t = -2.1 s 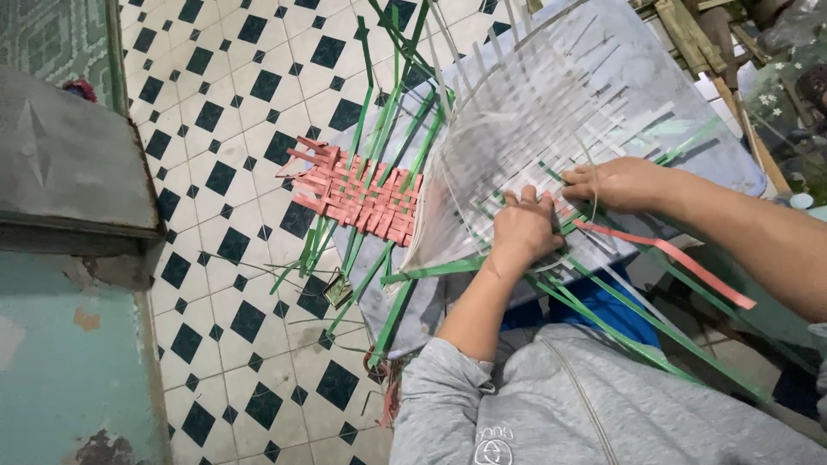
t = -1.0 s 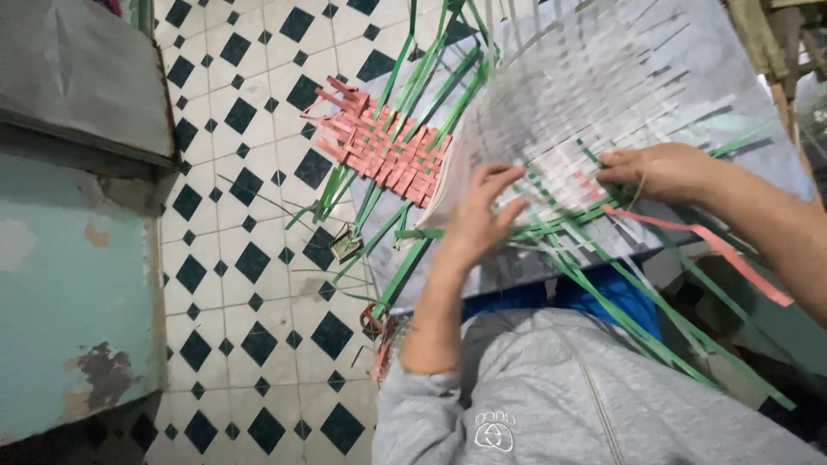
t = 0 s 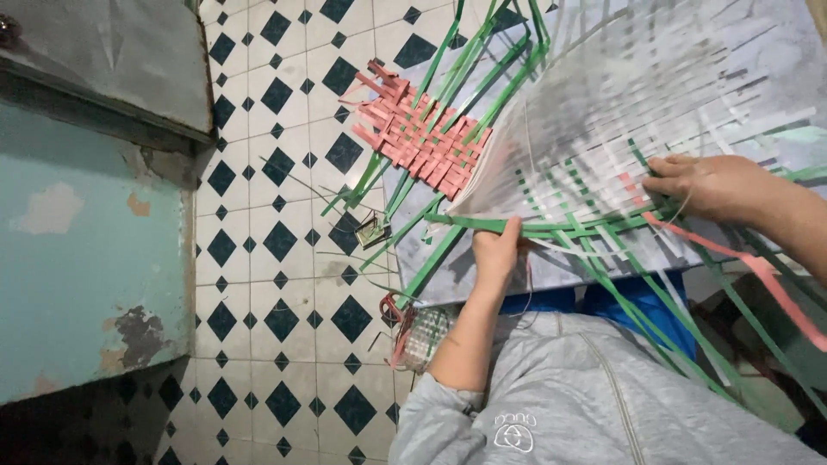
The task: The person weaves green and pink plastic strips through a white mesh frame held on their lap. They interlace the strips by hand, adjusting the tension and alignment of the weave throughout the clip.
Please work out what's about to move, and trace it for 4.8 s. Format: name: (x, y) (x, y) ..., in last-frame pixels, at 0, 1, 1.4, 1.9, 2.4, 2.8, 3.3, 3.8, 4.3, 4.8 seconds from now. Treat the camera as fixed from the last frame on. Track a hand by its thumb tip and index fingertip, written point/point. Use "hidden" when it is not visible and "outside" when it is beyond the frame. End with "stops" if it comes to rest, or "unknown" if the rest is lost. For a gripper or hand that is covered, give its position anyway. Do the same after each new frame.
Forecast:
white woven panel with green and pink strips: (601, 132) (619, 156) (631, 148) (614, 143) (600, 135) (599, 129) (601, 129) stops
left hand: (516, 219)/(515, 239) (518, 227)/(516, 230) (521, 233)/(523, 237) (516, 223)/(509, 215) (506, 255)/(497, 246) (630, 247)/(626, 233) (552, 309)/(574, 324) (593, 232)/(593, 228) (602, 234)/(614, 206) (591, 238)/(611, 207)
right hand: (702, 189)/(644, 183) (658, 187)/(631, 189) (656, 182)/(615, 178) (672, 203)/(641, 187) (709, 188)/(642, 184) (688, 195)/(642, 182) (711, 188)/(643, 181) (697, 193)/(646, 186) (684, 201)/(644, 185) (697, 199)/(648, 182)

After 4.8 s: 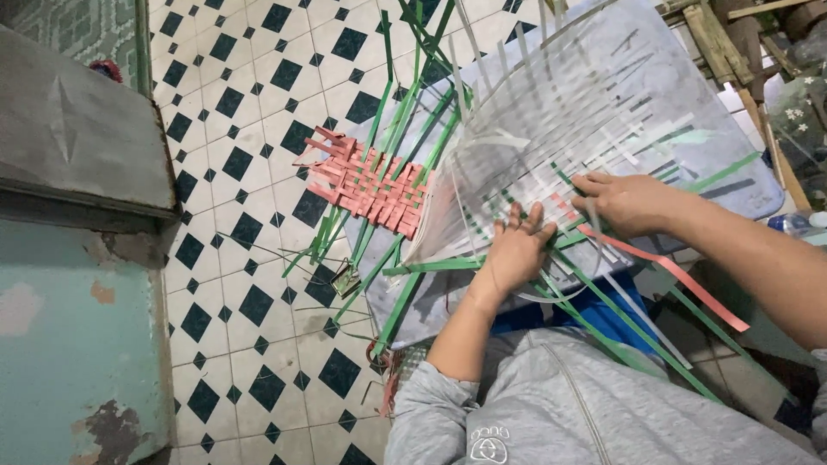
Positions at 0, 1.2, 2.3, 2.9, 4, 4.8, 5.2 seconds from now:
left hand: (542, 258)/(554, 227) (545, 251)/(555, 226) (545, 252)/(540, 246) (548, 254)/(544, 244) (551, 248)/(553, 239) (544, 252)/(551, 236) (544, 261)/(531, 248)
right hand: (622, 210)/(580, 201) (605, 229)/(569, 201) (605, 232)/(570, 203) (609, 221)/(563, 205) (594, 231)/(583, 223) (586, 229)/(586, 229) (591, 231)/(591, 231)

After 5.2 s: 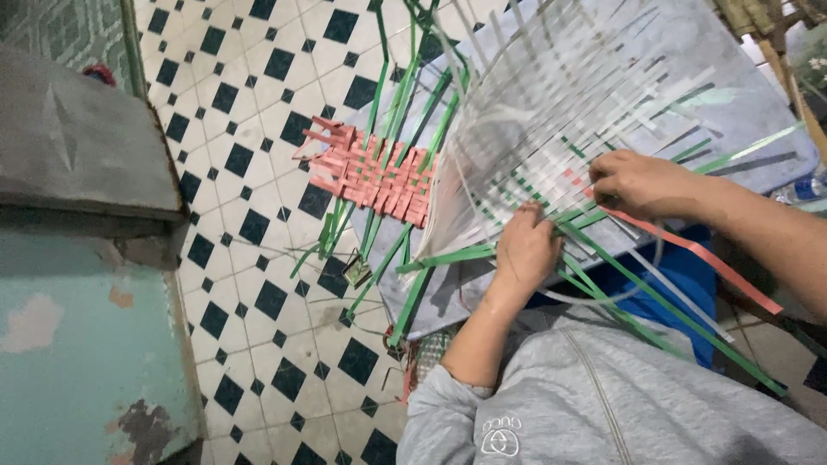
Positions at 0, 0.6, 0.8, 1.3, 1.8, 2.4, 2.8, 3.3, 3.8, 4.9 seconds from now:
left hand: (561, 242)/(547, 230) (554, 225)/(549, 236) (557, 235)/(552, 233) (571, 215)/(572, 203) (579, 207)/(580, 192) (587, 205)/(577, 187) (585, 210)/(575, 196) (587, 216)/(577, 192) (585, 220)/(574, 192) (595, 214)/(584, 187)
right hand: (610, 208)/(610, 208) (607, 205)/(607, 202) (612, 205)/(607, 202) (646, 191)/(619, 181) (667, 181)/(668, 181) (658, 191)/(669, 166) (649, 198)/(658, 177) (642, 185)/(655, 174) (653, 177)/(651, 178) (651, 179)/(653, 179)

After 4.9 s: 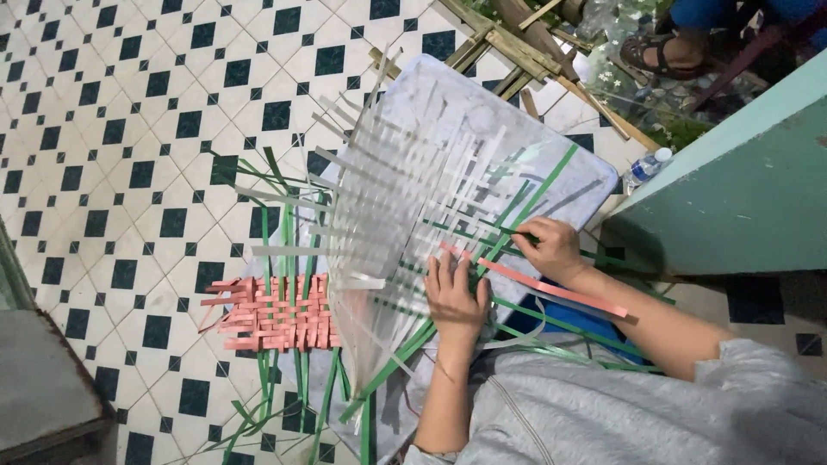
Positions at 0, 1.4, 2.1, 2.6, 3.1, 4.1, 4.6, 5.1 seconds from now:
white woven panel with green and pink strips: (420, 232) (415, 236) (408, 233) (414, 231) (427, 229) (426, 210) (424, 221) (424, 221)
left hand: (487, 277)/(468, 259) (463, 299)/(448, 275) (488, 259)/(464, 220) (491, 274)/(461, 227) (499, 274)/(482, 234) (479, 282)/(451, 240) (481, 284)/(450, 247) outside/(403, 456)
right hand: (514, 233)/(516, 233) (515, 229)/(513, 229) (530, 225)/(520, 219) (505, 214)/(454, 225) (518, 223)/(459, 221) (534, 220)/(461, 213) (506, 246)/(450, 218) (503, 246)/(455, 219)

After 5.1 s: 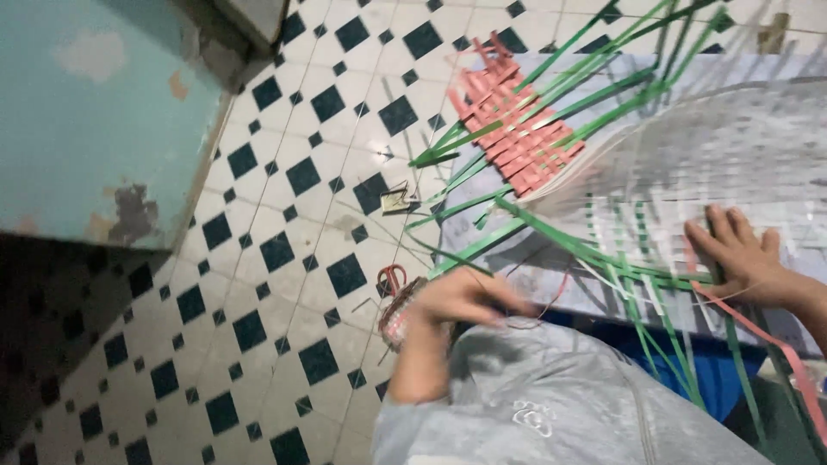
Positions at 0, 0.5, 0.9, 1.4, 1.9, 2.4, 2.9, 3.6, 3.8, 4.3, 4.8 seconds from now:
small pink woven panel with green strips: (517, 123) (517, 123) (520, 123) (531, 124) (543, 121) (533, 127) (529, 127) (555, 119) (558, 127) (541, 125) (529, 129)
left hand: (503, 328)/(528, 308) (429, 198)/(417, 193) (430, 207)/(422, 199) (442, 209)/(434, 199) (459, 212)/(458, 208) (449, 221)/(445, 216) (451, 235)/(458, 230) (470, 232)/(464, 233) (482, 225)/(481, 226) (457, 242)/(465, 237) (452, 214)/(457, 218)
right hand: (691, 288)/(689, 225) (689, 291)/(687, 226) (685, 304)/(686, 230) (688, 300)/(687, 229) (690, 298)/(689, 230) (688, 298)/(691, 229) (684, 300)/(689, 230) (697, 299)/(696, 228) (702, 299)/(700, 227) (692, 300)/(703, 226) (696, 297)/(699, 231)

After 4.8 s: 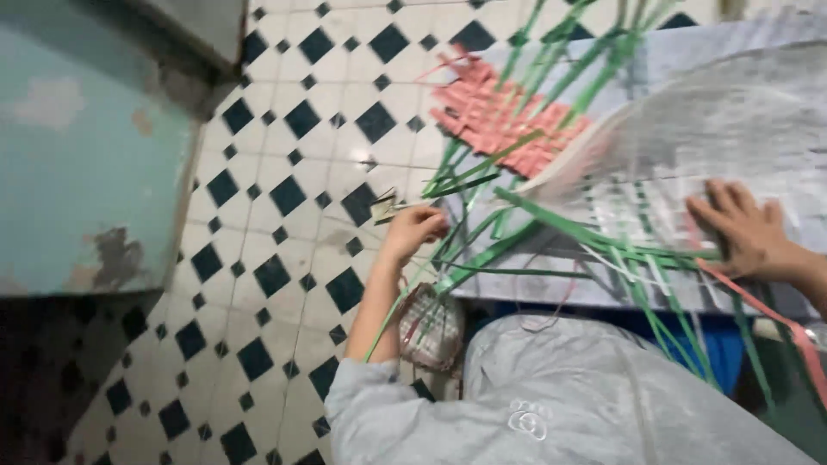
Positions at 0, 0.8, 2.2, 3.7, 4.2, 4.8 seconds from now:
small pink woven panel with green strips: (508, 119) (515, 115) (509, 108) (525, 105) (551, 91) (540, 91)
left hand: (442, 216)/(447, 219) (461, 227)/(456, 213) (460, 198)/(446, 200) (490, 198)/(491, 190) (519, 160)/(525, 136) (508, 166)/(509, 125)
right hand: (696, 266)/(691, 200) (690, 262)/(687, 198) (672, 271)/(677, 206) (674, 273)/(681, 204) (688, 266)/(691, 201) (764, 256)/(726, 190)

